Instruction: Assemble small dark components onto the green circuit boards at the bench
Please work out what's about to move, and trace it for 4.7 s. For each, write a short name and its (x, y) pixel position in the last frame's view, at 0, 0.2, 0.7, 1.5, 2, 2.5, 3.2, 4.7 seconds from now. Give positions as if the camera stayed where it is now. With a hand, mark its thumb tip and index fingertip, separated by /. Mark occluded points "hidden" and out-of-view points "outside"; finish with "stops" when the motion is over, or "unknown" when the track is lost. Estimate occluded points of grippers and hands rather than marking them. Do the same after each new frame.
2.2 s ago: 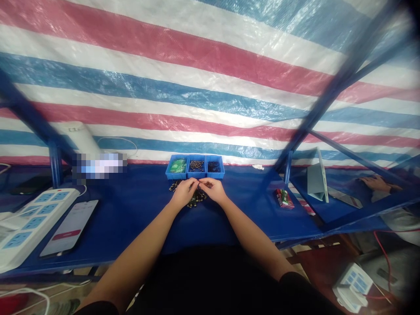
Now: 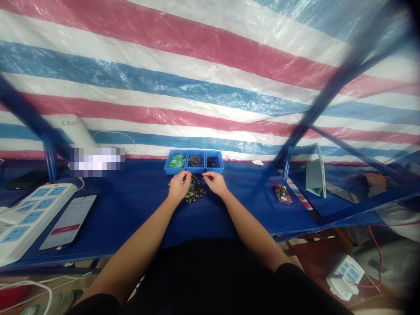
left hand: (190, 175)/(191, 177) (191, 176)/(192, 177) (192, 176)/(193, 179) (198, 181)/(199, 180) stops
right hand: (205, 178)/(203, 176) (203, 184)/(199, 181) (203, 182)/(201, 185) (203, 176)/(203, 176) stops

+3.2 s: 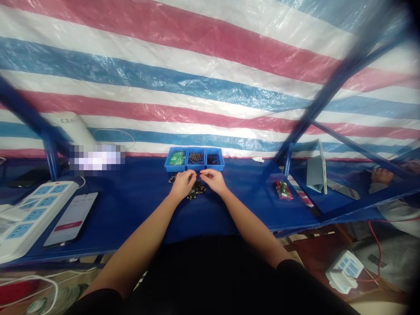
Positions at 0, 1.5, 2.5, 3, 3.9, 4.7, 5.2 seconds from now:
small dark component: (198, 172) (199, 173) (199, 173) (199, 172) (199, 172) (203, 171) (214, 164)
right hand: (201, 176)/(200, 173) (200, 176)/(199, 172) (201, 175)/(201, 172) (202, 175)/(201, 172) (201, 175)/(201, 172) (204, 172)/(204, 170) (217, 165)/(216, 164)

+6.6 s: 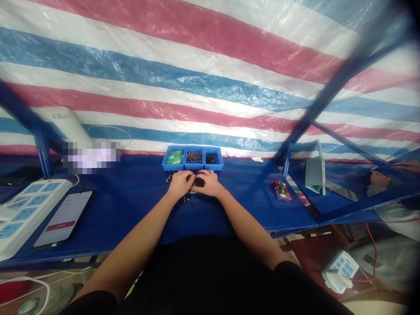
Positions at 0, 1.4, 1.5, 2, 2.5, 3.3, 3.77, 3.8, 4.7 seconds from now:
small clear bag of green parts: hidden (198, 176) (200, 173) (197, 172) (196, 172) (188, 182) (197, 174) (198, 174) (198, 171)
left hand: (194, 176)/(194, 179) (193, 175)/(194, 177) (194, 175)/(196, 175) (192, 173)/(193, 174) (192, 173)/(192, 174) (177, 166)/(181, 170) (189, 171)/(191, 171) (191, 173)/(192, 171) (191, 173)/(195, 170)
right hand: (193, 189)/(195, 180) (202, 173)/(200, 176) (207, 169)/(205, 171) (201, 172)/(201, 168) (201, 174)/(201, 173) (194, 185)/(196, 185) (203, 171)/(203, 170) stops

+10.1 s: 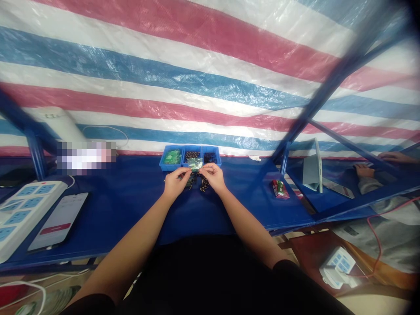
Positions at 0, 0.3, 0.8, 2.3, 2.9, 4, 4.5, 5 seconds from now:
small clear bag of green parts: (195, 164) (196, 166) (194, 166) (190, 182) (189, 191) (196, 176) (194, 175) (194, 167)
left hand: (190, 173)/(190, 171) (190, 174)/(191, 172) (190, 173)/(186, 162) (192, 175)/(191, 173) (195, 178)/(193, 175) (192, 175)/(192, 174) (190, 172)/(190, 174) (191, 174)/(190, 171)

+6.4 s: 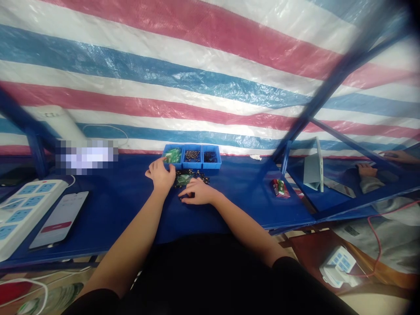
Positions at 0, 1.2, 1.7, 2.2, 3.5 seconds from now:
left hand: (172, 165)/(167, 159) (194, 175)/(196, 173) stops
right hand: (183, 202)/(181, 198) (196, 175)/(198, 172) stops

